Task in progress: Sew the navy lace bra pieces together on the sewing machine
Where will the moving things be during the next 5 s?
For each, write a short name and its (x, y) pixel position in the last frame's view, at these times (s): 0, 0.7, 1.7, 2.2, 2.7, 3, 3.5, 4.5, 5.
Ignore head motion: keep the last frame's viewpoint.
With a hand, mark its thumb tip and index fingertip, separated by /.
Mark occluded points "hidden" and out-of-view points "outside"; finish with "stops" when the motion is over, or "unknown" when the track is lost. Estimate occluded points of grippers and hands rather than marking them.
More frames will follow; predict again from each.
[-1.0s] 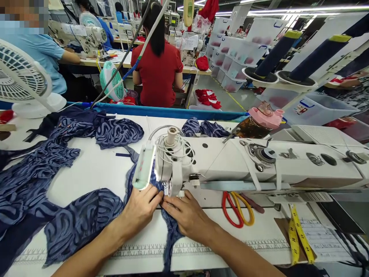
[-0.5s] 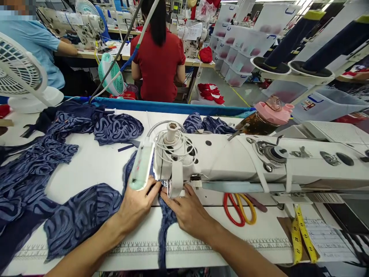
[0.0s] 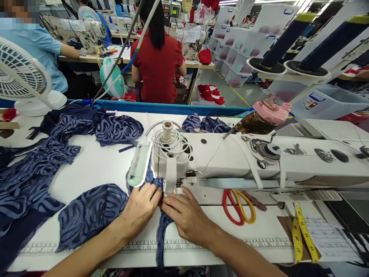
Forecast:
navy lace bra: (112, 202) (112, 200) (115, 197) (116, 196) (113, 195) (116, 193) (116, 191) (114, 192) (117, 186)
left hand: (153, 192)/(161, 189) (144, 193)/(156, 182) (145, 192)/(161, 187) (151, 194)/(162, 188) (149, 190)/(157, 190) (151, 191)/(162, 187) (154, 190)/(165, 184) (153, 196)/(158, 190) (143, 194)/(160, 188)
right hand: (175, 210)/(160, 205) (178, 209)/(161, 196) (174, 215)/(161, 203) (173, 220)/(160, 204) (174, 211)/(160, 194) (173, 214)/(159, 199) (173, 208)/(161, 196) (169, 209)/(161, 199) (169, 211)/(160, 200)

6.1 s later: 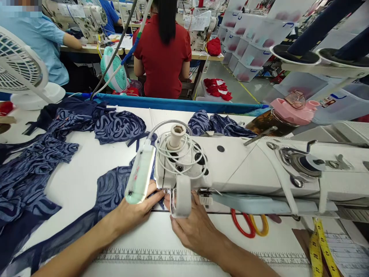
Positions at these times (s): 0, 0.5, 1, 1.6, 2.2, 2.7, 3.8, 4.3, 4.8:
navy lace bra: (115, 186) (117, 187) (115, 187) (112, 179) (125, 191) (116, 201) stops
left hand: (150, 197)/(166, 190) (150, 197)/(160, 196) (152, 198)/(165, 193) (145, 193)/(151, 184) (137, 195)/(128, 192) (158, 194)/(161, 187) (154, 195)/(156, 197) (156, 191)/(161, 188) (153, 190)/(160, 188)
right hand: (174, 215)/(164, 200) (172, 213)/(166, 201) (173, 215)/(166, 205) (172, 205)/(168, 198) (169, 189)/(165, 192) (168, 188)/(166, 191) (169, 189)/(166, 190) (169, 190)/(166, 190) (168, 203)/(164, 191)

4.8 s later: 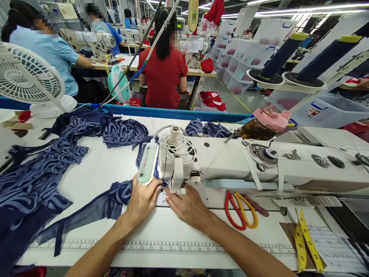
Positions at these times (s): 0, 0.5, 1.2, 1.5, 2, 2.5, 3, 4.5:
navy lace bra: (124, 192) (122, 190) (125, 187) (124, 186) (124, 186) (122, 185) (123, 185) (125, 182)

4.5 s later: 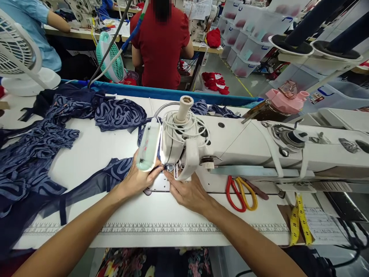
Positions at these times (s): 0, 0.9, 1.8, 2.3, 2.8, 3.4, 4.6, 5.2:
navy lace bra: (123, 168) (123, 171) (123, 168) (124, 164) (122, 164) (120, 163) (115, 194) (116, 194)
left hand: (159, 167)/(157, 173) (160, 164)/(160, 167) (151, 175)/(163, 174) unknown
right hand: (174, 182)/(165, 171) (175, 183)/(165, 173) (174, 180)/(166, 172) (174, 181)/(167, 176) (187, 178)/(182, 172) (176, 178)/(174, 181) (146, 192)/(144, 200) (151, 204)/(144, 206)

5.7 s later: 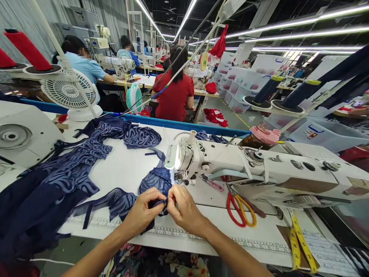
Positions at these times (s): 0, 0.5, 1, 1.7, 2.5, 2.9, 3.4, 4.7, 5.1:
navy lace bra: (147, 188) (148, 187) (148, 187) (147, 187) (147, 183) (149, 174) (139, 182) (147, 174) (146, 171)
left hand: (164, 202)/(167, 206) (164, 200)/(164, 205) (165, 204)/(164, 208) (163, 204)/(164, 204) (156, 187)/(152, 192) (163, 182)/(159, 187) (163, 175)/(162, 179) unknown
right hand: (171, 199)/(170, 203) (171, 194)/(167, 194) (167, 196)/(170, 203) (168, 201)/(169, 206) (162, 197)/(159, 190) (160, 204)/(155, 205) (158, 203)/(154, 184) (189, 190)/(188, 198) (189, 191)/(188, 199)

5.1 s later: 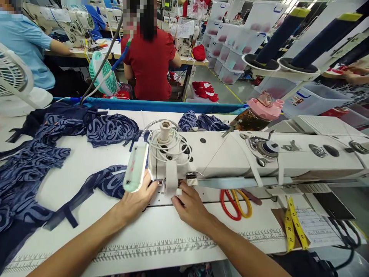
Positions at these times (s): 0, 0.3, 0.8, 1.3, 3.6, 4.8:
left hand: (153, 186)/(156, 189) (154, 180)/(155, 182) (152, 182)/(155, 184) (152, 180)/(153, 182) (146, 191)/(157, 187) (153, 187)/(155, 186)
right hand: (175, 194)/(175, 204) (172, 191)/(170, 196) (164, 184)/(159, 182) (164, 185)/(162, 182) (170, 192)/(170, 196) (174, 187)/(172, 190)

